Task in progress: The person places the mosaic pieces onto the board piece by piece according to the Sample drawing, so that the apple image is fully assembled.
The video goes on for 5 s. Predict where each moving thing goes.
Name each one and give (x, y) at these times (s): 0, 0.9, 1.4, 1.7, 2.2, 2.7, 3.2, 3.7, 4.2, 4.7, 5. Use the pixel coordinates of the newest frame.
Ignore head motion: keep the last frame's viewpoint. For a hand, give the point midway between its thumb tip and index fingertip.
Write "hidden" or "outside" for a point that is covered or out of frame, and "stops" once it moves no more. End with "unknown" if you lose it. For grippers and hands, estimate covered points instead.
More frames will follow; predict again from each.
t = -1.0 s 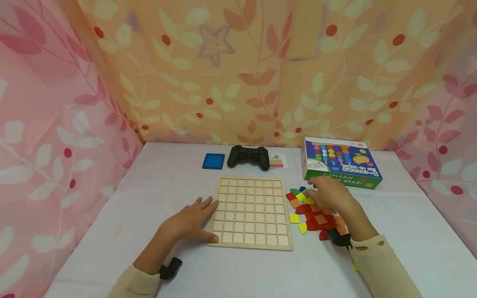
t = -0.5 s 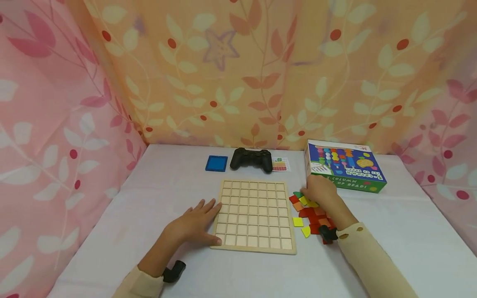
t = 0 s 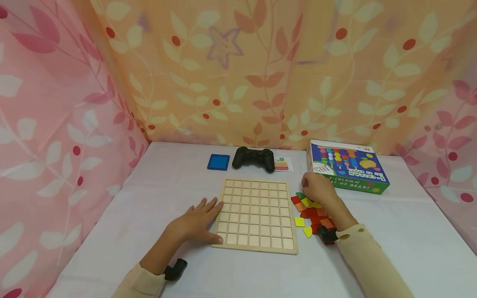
dark blue mosaic piece: hidden (253, 187) (244, 190) stops
green quarter-circle mosaic piece: (300, 195) (300, 195) (300, 195) (300, 195) (300, 195) (298, 190) (295, 185) (292, 181) (287, 180) (281, 179) (261, 180)
right hand: (302, 190) (253, 188) (244, 190) (243, 193) (244, 194) (283, 181) (300, 197) (293, 185) (294, 192) (282, 177) (263, 179)

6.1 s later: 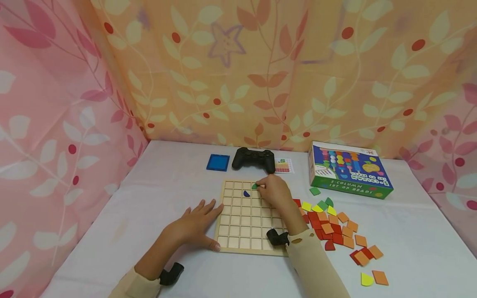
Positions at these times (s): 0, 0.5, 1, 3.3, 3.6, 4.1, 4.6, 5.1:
green square mosaic piece: (315, 191) (315, 191) (313, 191) (264, 186) stops
right hand: (255, 187) (281, 182) (311, 196) (265, 184) (264, 187) (281, 193) (321, 207) (320, 207)

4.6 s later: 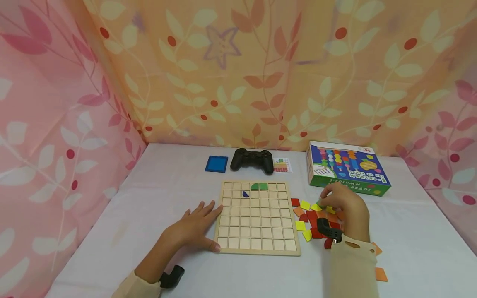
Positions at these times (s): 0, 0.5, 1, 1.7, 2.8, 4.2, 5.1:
green square mosaic piece: (320, 203) (319, 200) (313, 193) (289, 188) (253, 194) stops
green quarter-circle mosaic piece: (328, 200) (328, 200) (328, 200) (328, 200) (328, 200) (325, 198) (298, 187)
right hand: (319, 206) (319, 206) (311, 195) (292, 187) (254, 193) (326, 204) (297, 185)

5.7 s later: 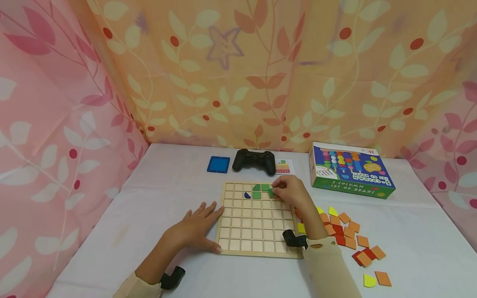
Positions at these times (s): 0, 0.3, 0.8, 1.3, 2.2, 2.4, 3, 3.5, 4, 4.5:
yellow square mosaic piece: (308, 207) (308, 207) (308, 207) (307, 207) (307, 206) (307, 205) (310, 204) (288, 200) (307, 200) (310, 201)
right hand: (272, 189) (267, 193) (261, 196) (286, 201) (302, 210) (303, 210) (306, 208) (286, 203) (303, 204) (321, 209)

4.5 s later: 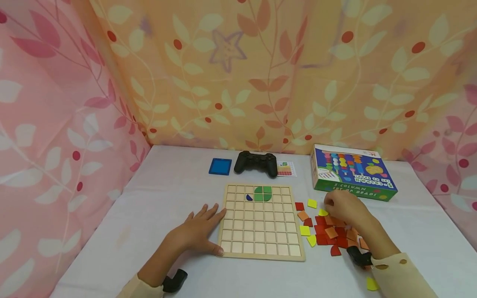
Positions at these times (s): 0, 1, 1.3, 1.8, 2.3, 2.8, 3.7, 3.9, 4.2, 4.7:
yellow quarter-circle mosaic piece: (323, 213) (312, 206) (305, 198) (273, 200) (241, 202) (229, 206) stops
right hand: (323, 211) (309, 210) (297, 203) (271, 201) (241, 201) (229, 205) (296, 199) (309, 204) (310, 205) (310, 200)

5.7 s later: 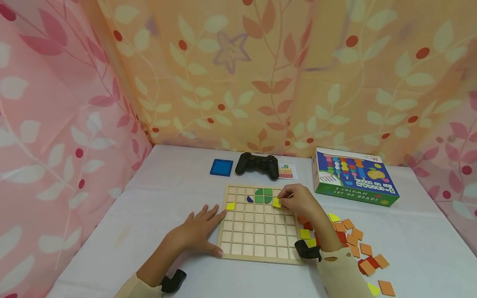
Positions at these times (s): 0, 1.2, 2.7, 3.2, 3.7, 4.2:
yellow square mosaic piece: (277, 203) (239, 207) stops
yellow mosaic piece: (335, 218) (335, 218) hidden (330, 215) (330, 213) (314, 205)
right hand: (278, 202) (239, 208) (320, 217) (329, 220) (328, 218) (312, 209)

